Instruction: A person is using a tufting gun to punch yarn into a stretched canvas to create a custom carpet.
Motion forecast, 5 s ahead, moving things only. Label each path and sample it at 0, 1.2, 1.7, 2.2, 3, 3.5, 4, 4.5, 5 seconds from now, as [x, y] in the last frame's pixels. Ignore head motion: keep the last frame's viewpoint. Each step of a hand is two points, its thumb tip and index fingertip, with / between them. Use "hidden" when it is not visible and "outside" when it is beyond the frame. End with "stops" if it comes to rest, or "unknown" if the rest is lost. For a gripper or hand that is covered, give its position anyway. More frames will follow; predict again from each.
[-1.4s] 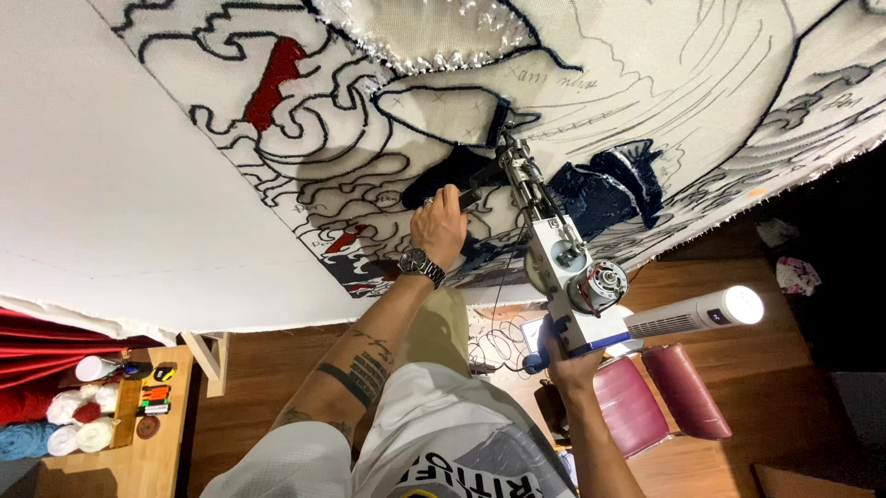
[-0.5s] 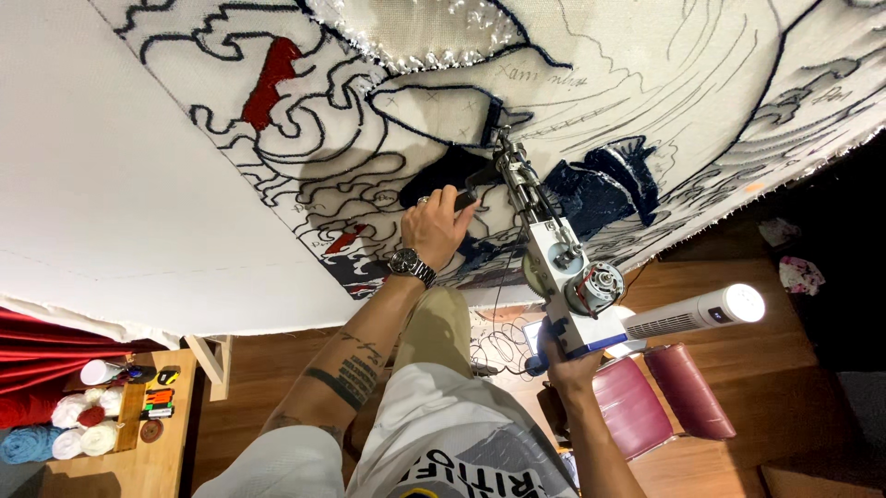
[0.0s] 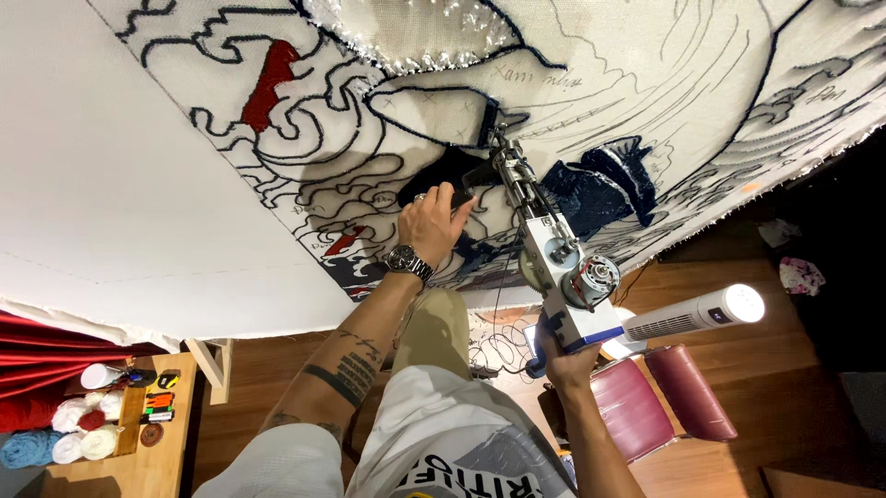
tufting gun: [554, 252] [538, 229] [538, 222] [538, 218] [546, 221] [557, 251] [567, 265] [578, 262] [594, 264]
left hand: [477, 204]/[449, 202] [465, 181]/[440, 177] [463, 173]/[439, 168] [463, 164]/[438, 161] [473, 165]/[454, 162] [519, 199]/[508, 200] [531, 208]/[515, 218] [506, 202]/[490, 187] [528, 218]/[522, 206]
right hand: [535, 326]/[549, 307] [527, 296]/[544, 278] [514, 293]/[520, 296] [517, 283]/[525, 292] [527, 292]/[529, 291] [537, 324]/[540, 322] [551, 337]/[552, 336] [555, 334]/[548, 343] [558, 334]/[561, 330]

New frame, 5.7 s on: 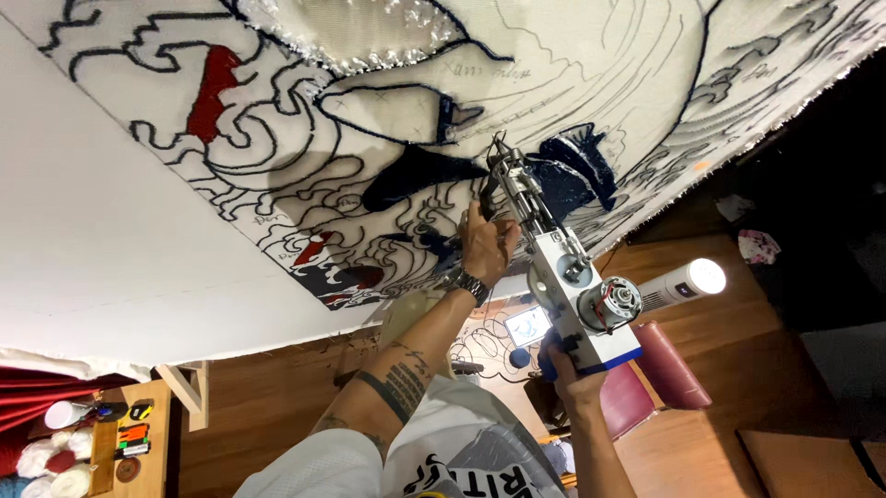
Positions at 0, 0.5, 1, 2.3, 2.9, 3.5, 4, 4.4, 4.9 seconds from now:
tufting gun: [565, 268] [560, 264] [552, 254] [533, 236] [506, 218] [503, 209] [505, 206] [521, 222] [535, 239]
left hand: [514, 226]/[512, 232] [508, 233]/[504, 227] [495, 238]/[492, 233] [483, 238]/[478, 225] [467, 205]/[449, 178] [459, 190]/[435, 167] [465, 189]/[440, 158] [480, 202]/[465, 187] [489, 192]/[454, 169]
right hand: [543, 335]/[539, 340] [532, 332]/[540, 328] [523, 329]/[533, 327] [510, 311]/[522, 300] [497, 282]/[499, 280] [488, 274]/[496, 269] [487, 273]/[495, 272] [502, 289]/[504, 294] [511, 308]/[511, 308]

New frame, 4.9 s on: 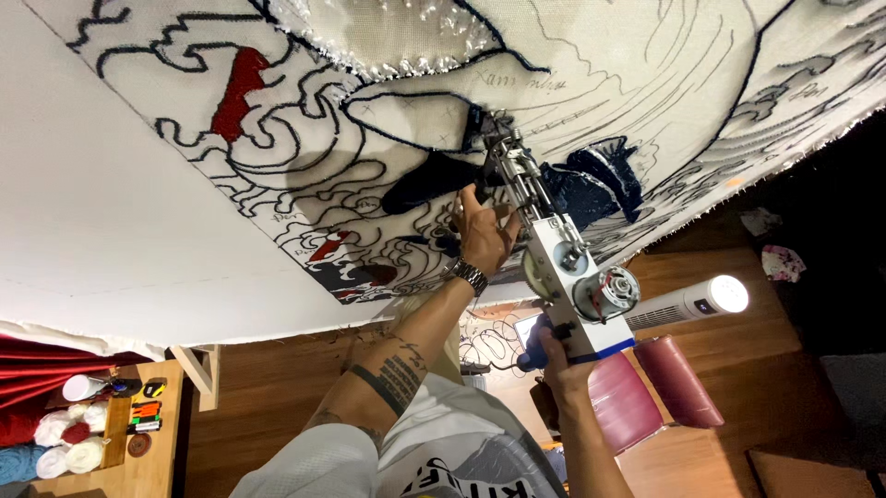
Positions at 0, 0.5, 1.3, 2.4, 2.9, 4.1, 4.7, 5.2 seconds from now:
tufting gun: [561, 255] [571, 278] [556, 256] [531, 219] [534, 215] [566, 265] [564, 264] [555, 250]
left hand: [515, 202]/[480, 176] [526, 240]/[521, 237] [512, 233]/[503, 234] [498, 196]/[487, 178] [498, 192]/[478, 157] [516, 219]/[508, 230] [520, 230]/[514, 230] [512, 226]/[508, 223]
right hand: [531, 325]/[531, 324] [542, 347]/[541, 349] [527, 327]/[537, 319] [510, 285]/[511, 296] [513, 288]/[511, 301] [541, 330]/[547, 323] [547, 339]/[553, 322] [523, 320]/[533, 317]

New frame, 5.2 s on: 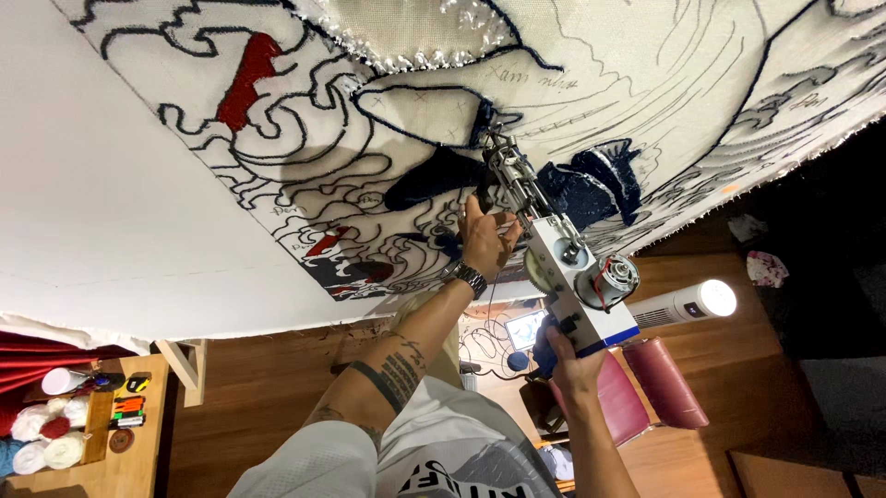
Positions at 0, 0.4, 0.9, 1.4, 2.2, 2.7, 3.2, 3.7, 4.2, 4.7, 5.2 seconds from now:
tufting gun: [561, 250] [555, 240] [544, 221] [543, 213] [567, 230] [592, 270] [573, 259] [564, 249] [551, 228] [539, 216] [536, 216]
left hand: [516, 225]/[512, 222] [511, 213]/[508, 212] [506, 195]/[503, 193] [507, 184]/[501, 178] [513, 195]/[508, 201] [541, 217]/[534, 225] [526, 224]/[519, 229] [518, 213]/[510, 221] [511, 196]/[506, 200] [503, 190]/[497, 184] [503, 190]/[492, 178]
right hand: [530, 319]/[539, 316] [524, 312]/[538, 312] [527, 295]/[532, 291] [529, 289]/[529, 293] [548, 305]/[560, 297] [579, 351]/[578, 326] [562, 338]/[567, 318] [556, 325]/[560, 310] [544, 302]/[551, 285] [533, 284]/[533, 295] [528, 281]/[527, 291]

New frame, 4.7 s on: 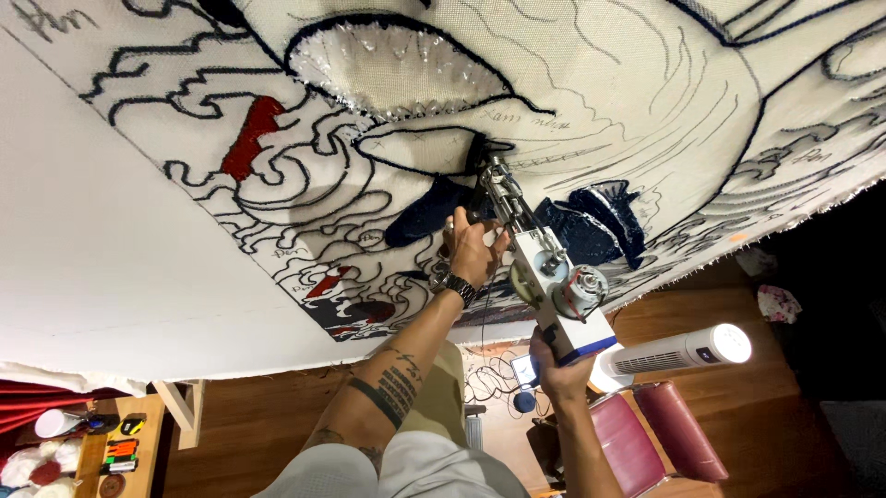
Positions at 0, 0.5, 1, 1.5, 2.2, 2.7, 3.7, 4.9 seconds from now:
tufting gun: [541, 263] [538, 262] [541, 259] [548, 253] [568, 296] [586, 320] [565, 298] [555, 297]
left hand: [505, 235]/[499, 229] [505, 235]/[494, 223] [505, 238]/[489, 215] [509, 233]/[493, 213] [518, 255]/[515, 255] [535, 273]/[531, 274] [522, 265]/[516, 268] [507, 262]/[505, 255]
right hand: [536, 334]/[537, 346] [532, 330]/[531, 340] [531, 334]/[531, 343] [539, 329]/[535, 342] [562, 375]/[562, 360] [573, 403]/[575, 385] [561, 377]/[565, 361] [555, 378]/[572, 362]

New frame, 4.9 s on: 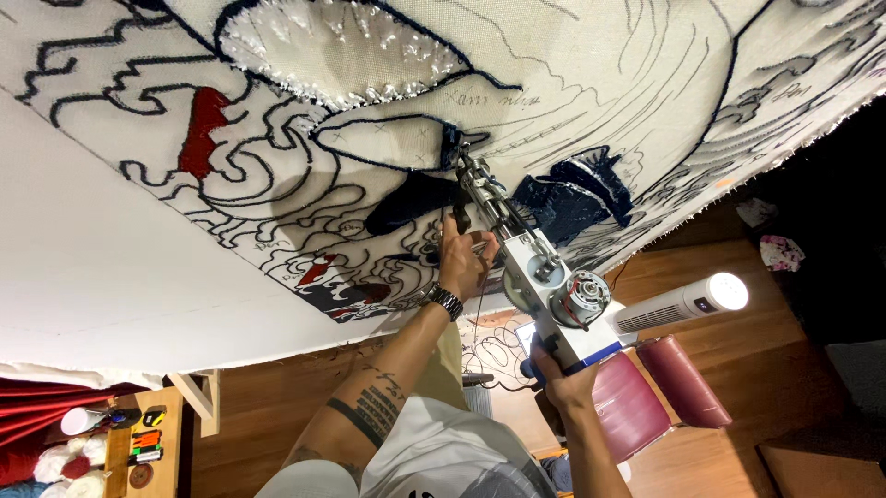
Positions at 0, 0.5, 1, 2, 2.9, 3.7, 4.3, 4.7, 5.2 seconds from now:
tufting gun: [534, 267] [513, 255] [501, 240] [509, 237] [551, 292] [535, 273] [534, 275] [530, 268] [515, 250]
left hand: [486, 235]/[483, 229] [478, 229]/[475, 227] [469, 211]/[461, 199] [477, 208]/[463, 191] [492, 242]/[495, 252] [498, 243]/[486, 244] [496, 248]/[457, 215] [491, 245]/[482, 240] [471, 224]/[465, 215]
right hand: [536, 348]/[552, 331] [502, 328]/[507, 337] [489, 316]/[496, 317] [498, 307]/[502, 315] [540, 371]/[533, 376] [528, 351]/[527, 347] [527, 351]/[527, 362] [522, 345]/[525, 350] [509, 326]/[521, 317]

